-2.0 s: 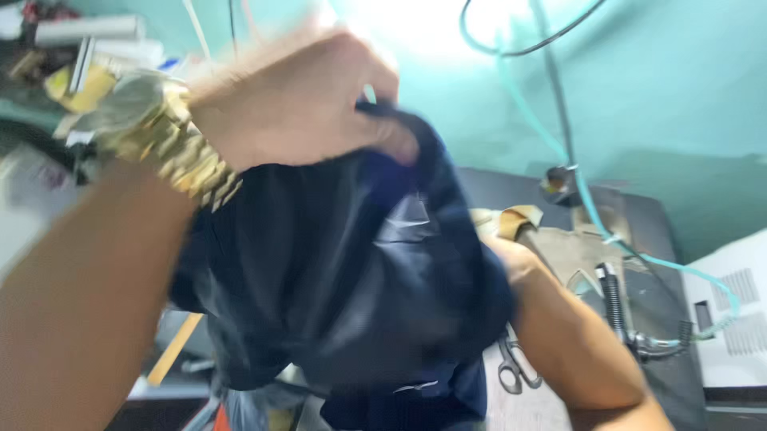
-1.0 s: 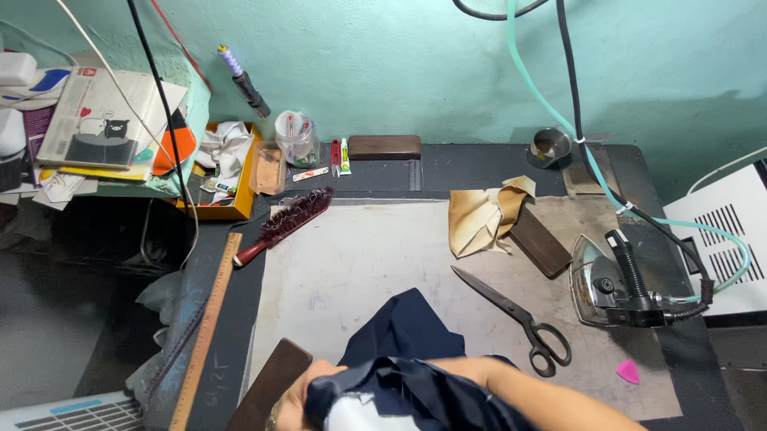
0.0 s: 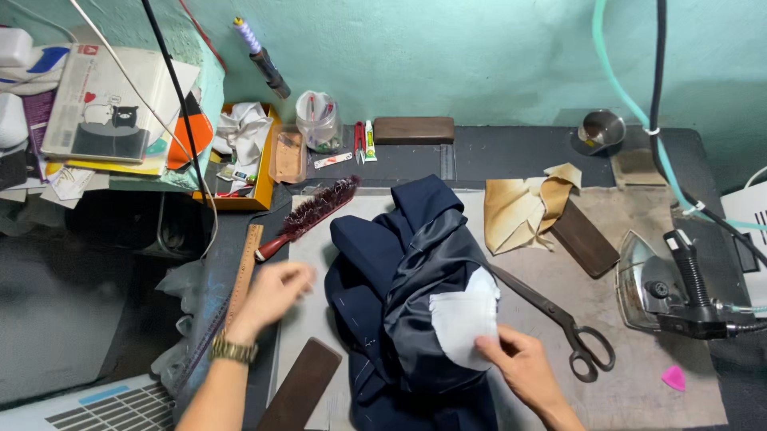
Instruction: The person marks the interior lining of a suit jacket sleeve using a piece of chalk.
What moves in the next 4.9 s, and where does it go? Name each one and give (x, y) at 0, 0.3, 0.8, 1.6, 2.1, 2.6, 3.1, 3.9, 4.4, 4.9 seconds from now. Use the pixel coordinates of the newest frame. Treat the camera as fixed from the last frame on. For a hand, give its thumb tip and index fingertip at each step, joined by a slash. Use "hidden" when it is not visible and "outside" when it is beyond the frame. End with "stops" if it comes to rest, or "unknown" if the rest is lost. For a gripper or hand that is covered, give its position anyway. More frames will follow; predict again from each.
pink tailor's chalk: (674, 378) (674, 378) (679, 376) (575, 380) (537, 382) (529, 396) (480, 373) (444, 355) (450, 355) (367, 349)
red clothes brush: (309, 217) (323, 203) (351, 217) (335, 225) stops
left hand: (318, 282)/(323, 284) (298, 206)/(296, 191) (308, 248)/(315, 237) (531, 397)/(535, 388) (508, 380)/(512, 369) (527, 403)/(523, 392) (328, 249)/(334, 254) (289, 141)/(291, 154) (291, 150)/(293, 155) (358, 332)/(360, 308)
right hand: (476, 338)/(482, 345) (485, 357)/(488, 345) (664, 375)/(676, 369) (586, 382)/(572, 372) (536, 385)/(537, 379) (528, 406)/(526, 394) (480, 376)/(470, 386) (438, 359)/(429, 360) (442, 355)/(434, 358) (366, 355)/(365, 349)

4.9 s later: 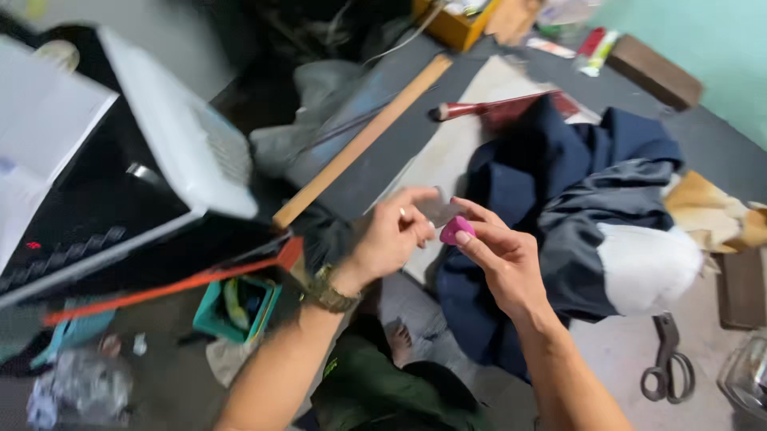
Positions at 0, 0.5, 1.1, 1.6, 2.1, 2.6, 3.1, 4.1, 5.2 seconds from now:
pink tailor's chalk: (455, 231) (388, 395) (376, 417) (350, 430) outside outside outside stops
small razor blade: (436, 210) hidden hidden hidden outside hidden hidden outside hidden
left hand: (430, 222)/(432, 194) (392, 402)/(393, 399) (344, 428)/(345, 424) outside outside outside outside outside outside
right hand: (455, 238)/(451, 232) (385, 401)/(385, 393) (378, 420)/(376, 416) outside/(350, 429) outside outside outside outside outside/(298, 428)

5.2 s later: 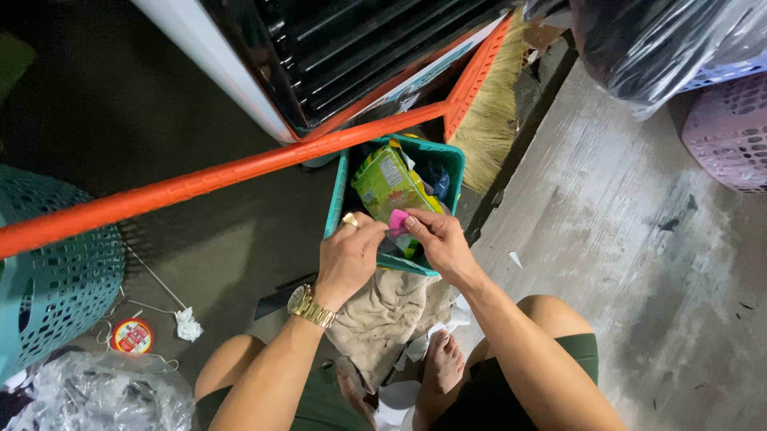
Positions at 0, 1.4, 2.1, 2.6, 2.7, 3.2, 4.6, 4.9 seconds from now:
right hand: (399, 215)/(394, 208) (404, 212)/(397, 207) (404, 206)/(399, 202) (409, 202)/(401, 201) (408, 203)/(401, 204) (404, 214)/(398, 217) (401, 222)/(397, 216) (405, 217)/(396, 213)

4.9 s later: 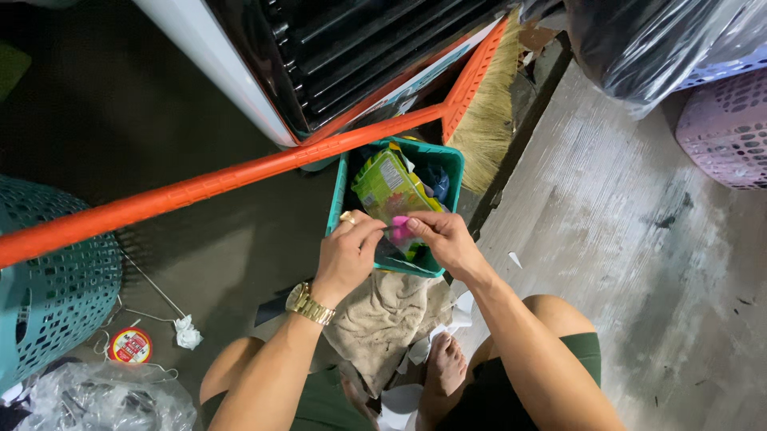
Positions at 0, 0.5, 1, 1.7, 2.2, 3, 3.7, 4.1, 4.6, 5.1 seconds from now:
right hand: (405, 219)/(395, 216) (404, 214)/(394, 212) (406, 212)/(397, 212) (408, 217)/(399, 221) (406, 224)/(397, 226) (414, 219)/(402, 225) (407, 227)/(399, 237) (410, 219)/(401, 227) (409, 220)/(405, 220) (401, 227)/(397, 231)

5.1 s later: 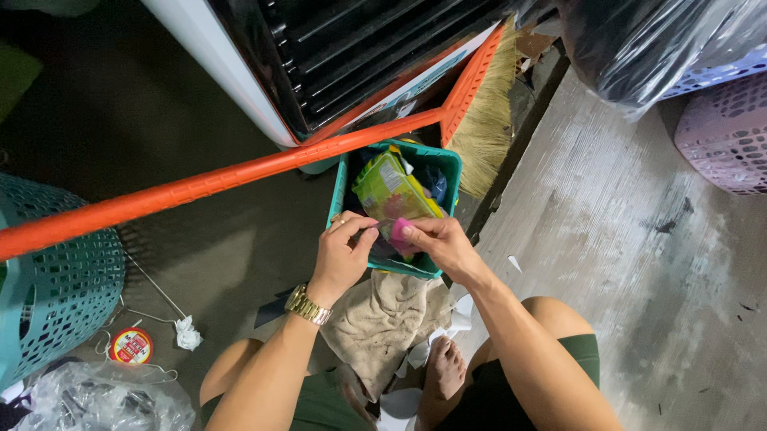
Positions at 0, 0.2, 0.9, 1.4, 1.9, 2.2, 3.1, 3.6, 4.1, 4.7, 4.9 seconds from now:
pink tailor's chalk: (401, 230) (401, 230) (409, 219) (402, 232) (409, 227) (399, 232) (410, 218) (403, 233) (402, 231) (398, 229) (428, 240)
left hand: (375, 228)/(378, 225) (377, 230)/(381, 226) (391, 245)/(394, 242) (378, 227)/(380, 226) (368, 224)/(370, 223) (376, 229)/(378, 226) (392, 244)/(395, 242) (383, 231)/(387, 226) (380, 231)/(382, 229) (376, 233)/(375, 231) (372, 234)/(372, 227)
right hand: (400, 226)/(396, 230) (402, 225)/(394, 220) (410, 212)/(401, 209) (407, 222)/(398, 226) (397, 233)/(400, 235) (401, 224)/(395, 226) (411, 208)/(401, 213) (407, 217)/(402, 225) (408, 214)/(401, 225) (408, 216)/(401, 221) (407, 228)/(411, 229)

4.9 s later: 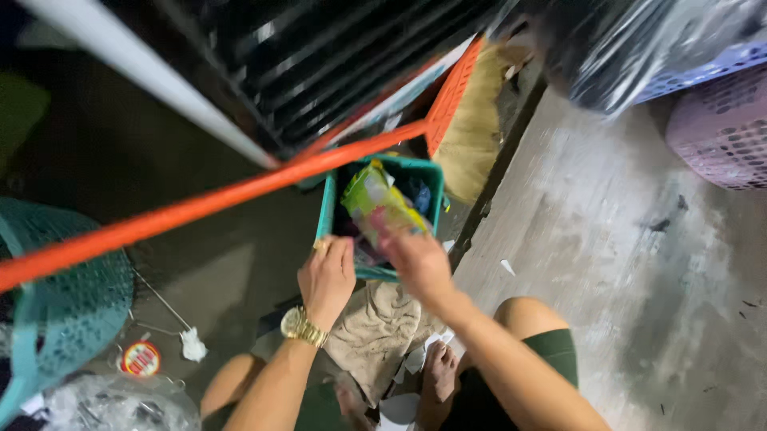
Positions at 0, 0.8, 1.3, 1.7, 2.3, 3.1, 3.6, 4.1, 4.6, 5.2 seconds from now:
pink tailor's chalk: (414, 249) (567, 298) outside outside outside outside outside outside hidden outside
left hand: (352, 248)/(352, 241) (387, 240)/(378, 234) outside unknown
right hand: (386, 241)/(391, 240) (622, 284)/(618, 300) outside outside unknown

